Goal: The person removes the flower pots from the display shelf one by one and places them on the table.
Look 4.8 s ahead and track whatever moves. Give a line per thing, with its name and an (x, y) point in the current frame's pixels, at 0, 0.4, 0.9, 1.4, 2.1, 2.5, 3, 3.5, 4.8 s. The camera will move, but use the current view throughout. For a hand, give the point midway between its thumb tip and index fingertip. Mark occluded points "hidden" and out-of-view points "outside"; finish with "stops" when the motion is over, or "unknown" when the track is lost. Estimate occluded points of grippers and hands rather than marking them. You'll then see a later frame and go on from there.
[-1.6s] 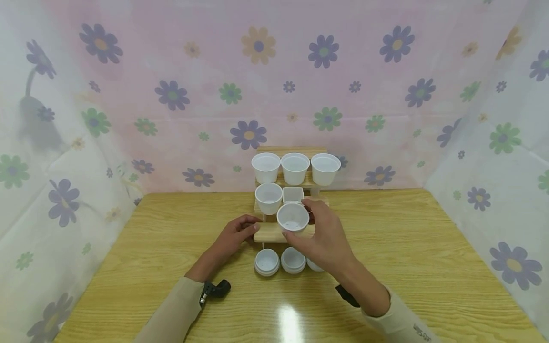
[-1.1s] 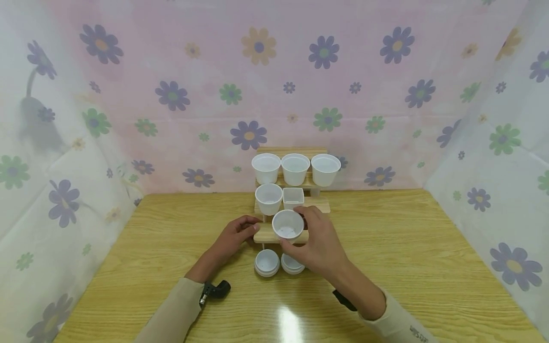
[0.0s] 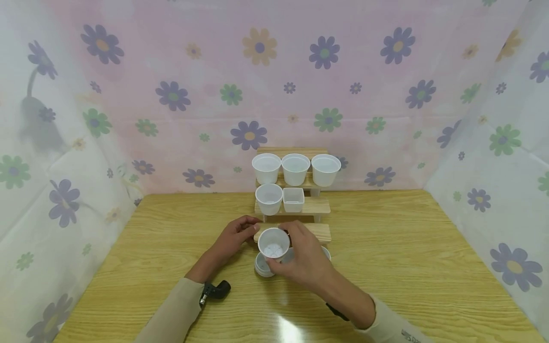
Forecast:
round white flower pot: (274, 244) (269, 251) (262, 261) (258, 268) (255, 277) (254, 282) (256, 285) (260, 288) (261, 290)
right hand: (268, 246) (263, 253) (255, 262) (251, 269) (248, 278) (248, 284) (252, 287) (254, 289) (273, 235)

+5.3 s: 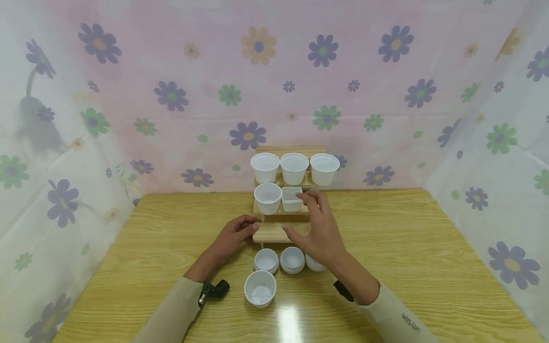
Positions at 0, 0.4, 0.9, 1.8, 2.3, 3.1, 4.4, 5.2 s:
square white flower pot: (292, 198) (292, 198) (292, 198) (291, 200) (291, 200) (294, 201) (296, 229) (297, 250)
right hand: (285, 212) (290, 204) (291, 200) (290, 199) (290, 199) (292, 200) (293, 231) (294, 251)

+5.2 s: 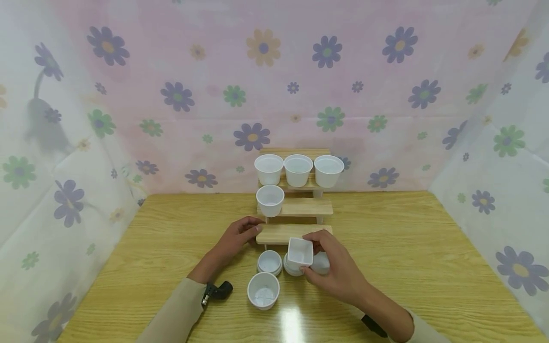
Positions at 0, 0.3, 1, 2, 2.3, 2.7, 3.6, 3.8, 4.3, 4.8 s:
square white flower pot: (300, 252) (297, 260) (296, 268) (297, 288) (297, 291) stops
right hand: (297, 253) (295, 262) (292, 269) (294, 291) (294, 294) (294, 296) (293, 271) (294, 262) (289, 241) (283, 221)

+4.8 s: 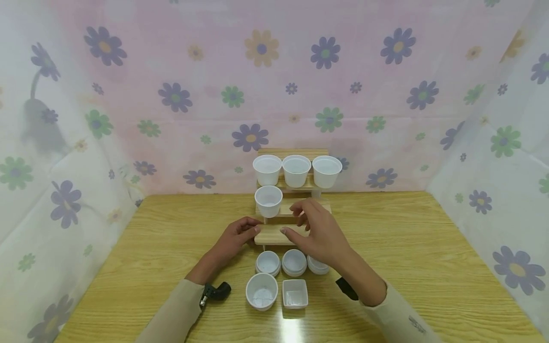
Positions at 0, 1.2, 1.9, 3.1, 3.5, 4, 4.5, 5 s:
round white flower pot: (269, 200) (269, 200) (268, 199) (272, 202) (273, 204) (280, 211) (292, 218) (301, 227)
right hand: (281, 222) (273, 204) (265, 200) (270, 202) (269, 206) (276, 211) (286, 219) (296, 229)

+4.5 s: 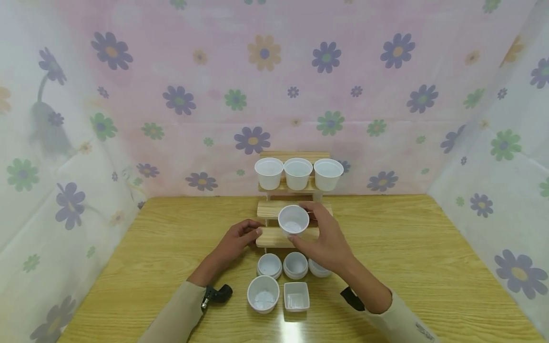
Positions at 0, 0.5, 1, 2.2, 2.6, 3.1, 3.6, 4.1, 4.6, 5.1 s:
round white flower pot: (293, 220) (303, 229) (310, 240) (313, 258) (318, 271) (327, 281) (329, 288) stops
right hand: (288, 222) (297, 231) (303, 242) (303, 258) (309, 273) (317, 283) (319, 293) (320, 295) (316, 295) (315, 265)

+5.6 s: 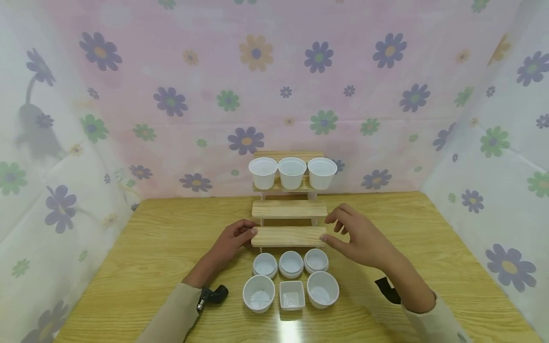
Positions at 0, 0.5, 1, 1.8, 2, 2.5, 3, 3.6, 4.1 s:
wide-rimmed white flower pot: (322, 172) (322, 172) (322, 172) (321, 173) (321, 173) (324, 173) (326, 175) (335, 181) (339, 186)
right hand: (318, 232) (324, 199) (326, 175) (321, 171) (320, 172) (321, 173) (324, 175) (332, 181) (335, 186)

